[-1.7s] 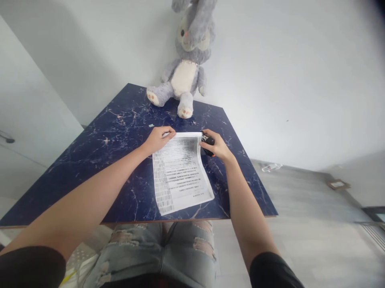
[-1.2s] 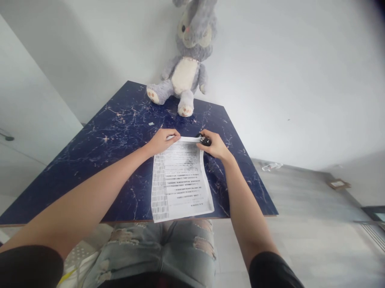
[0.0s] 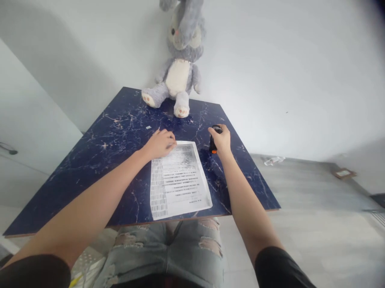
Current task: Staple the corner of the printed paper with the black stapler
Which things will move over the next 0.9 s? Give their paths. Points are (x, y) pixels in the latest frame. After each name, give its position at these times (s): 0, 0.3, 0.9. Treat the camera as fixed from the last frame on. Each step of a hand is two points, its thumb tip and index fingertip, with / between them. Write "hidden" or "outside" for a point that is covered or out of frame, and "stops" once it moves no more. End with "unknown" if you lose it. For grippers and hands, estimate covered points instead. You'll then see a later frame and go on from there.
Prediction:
black stapler: (215, 139) (190, 154) (183, 157)
right hand: (208, 129)/(213, 128) (180, 143)/(180, 139) (172, 151)/(176, 152)

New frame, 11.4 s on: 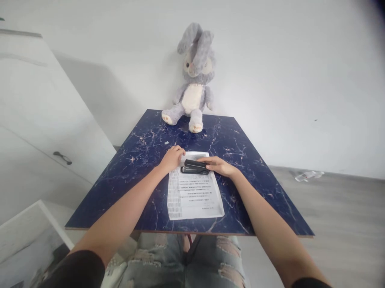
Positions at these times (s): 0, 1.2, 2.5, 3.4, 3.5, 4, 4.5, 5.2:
black stapler: (195, 166) (196, 166) (195, 166) (193, 155) (193, 155) (197, 158) stops
left hand: (179, 155)/(185, 156) (182, 150)/(186, 153) (178, 140)/(186, 152) (187, 148)/(186, 150) (187, 149)/(186, 150) (179, 144)/(184, 141) (198, 163)/(199, 162) (171, 147)/(172, 141)
right hand: (205, 167)/(197, 163) (210, 169)/(198, 162) (207, 171)/(198, 160) (202, 159)/(192, 158) (202, 160)/(192, 158) (198, 162)/(199, 153) (199, 163)/(198, 159) (214, 150)/(215, 145)

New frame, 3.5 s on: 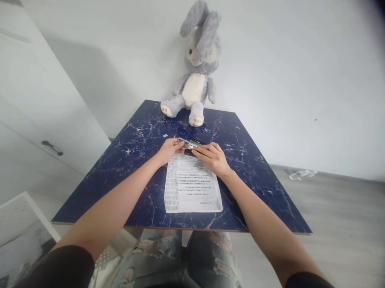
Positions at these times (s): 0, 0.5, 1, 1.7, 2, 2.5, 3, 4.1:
black stapler: (192, 149) (196, 152) (197, 154) (197, 153) (197, 153) (197, 152) (197, 152) (203, 149)
left hand: (187, 142)/(185, 144) (179, 136)/(184, 133) (199, 156)/(199, 156) (169, 139)/(171, 134) (167, 143)/(170, 142) (174, 137)/(178, 139) (183, 142)/(187, 144) (187, 151)/(188, 148)
right hand: (202, 154)/(191, 152) (197, 156)/(199, 147) (199, 157)/(199, 152) (215, 144)/(216, 140) (217, 147)/(220, 147) (202, 154)/(201, 144) (198, 160)/(197, 148) (205, 154)/(205, 146)

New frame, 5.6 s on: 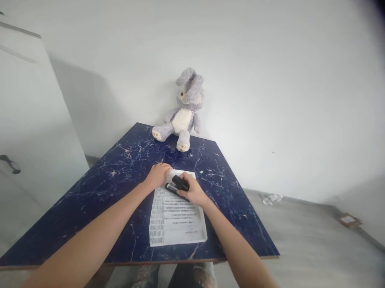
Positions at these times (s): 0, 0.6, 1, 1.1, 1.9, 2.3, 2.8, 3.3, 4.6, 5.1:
printed paper: (177, 206) (202, 210) (198, 209) (194, 205) (164, 207) (176, 211) (175, 207) (178, 199) (177, 184) (176, 185)
black stapler: (178, 186) (204, 197) (200, 197) (197, 194) (166, 192) (177, 196) (210, 166) (209, 167) (209, 187) (208, 188)
left hand: (170, 170)/(173, 171) (165, 165)/(168, 171) (163, 160)/(166, 167) (159, 157)/(162, 163) (137, 149)/(130, 159) (171, 171)/(174, 171) (171, 171)/(174, 171) (170, 165)/(175, 163) (162, 158)/(165, 156) (163, 158)/(166, 157)
right hand: (179, 191)/(183, 183) (205, 196)/(205, 191) (194, 179)/(196, 171) (190, 177)/(193, 169) (162, 179)/(164, 168) (174, 191)/(173, 184) (211, 162)/(213, 159) (208, 163)/(206, 156) (199, 190)/(197, 186) (198, 192)/(196, 188)

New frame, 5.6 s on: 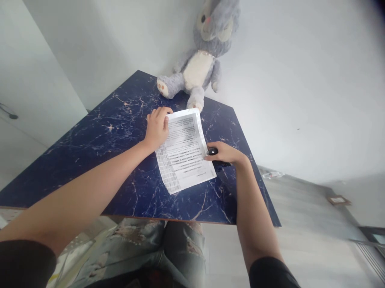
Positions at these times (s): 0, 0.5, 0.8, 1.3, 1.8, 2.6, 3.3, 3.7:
printed paper: (183, 150) (181, 155) (179, 155) (178, 159) (195, 151) (188, 150) stops
black stapler: (217, 157) (209, 159) (210, 161) (218, 167) (208, 160) (194, 150) (192, 144) (193, 144)
left hand: (169, 115)/(173, 116) (168, 118)/(173, 117) (166, 121)/(173, 118) (165, 126)/(172, 121) (183, 147)/(187, 141) (170, 135)/(178, 132) (171, 131)/(175, 129) (174, 117)/(180, 126)
right hand: (205, 158)/(203, 154) (199, 167)/(202, 162) (196, 166)/(202, 162) (201, 161)/(204, 163) unknown

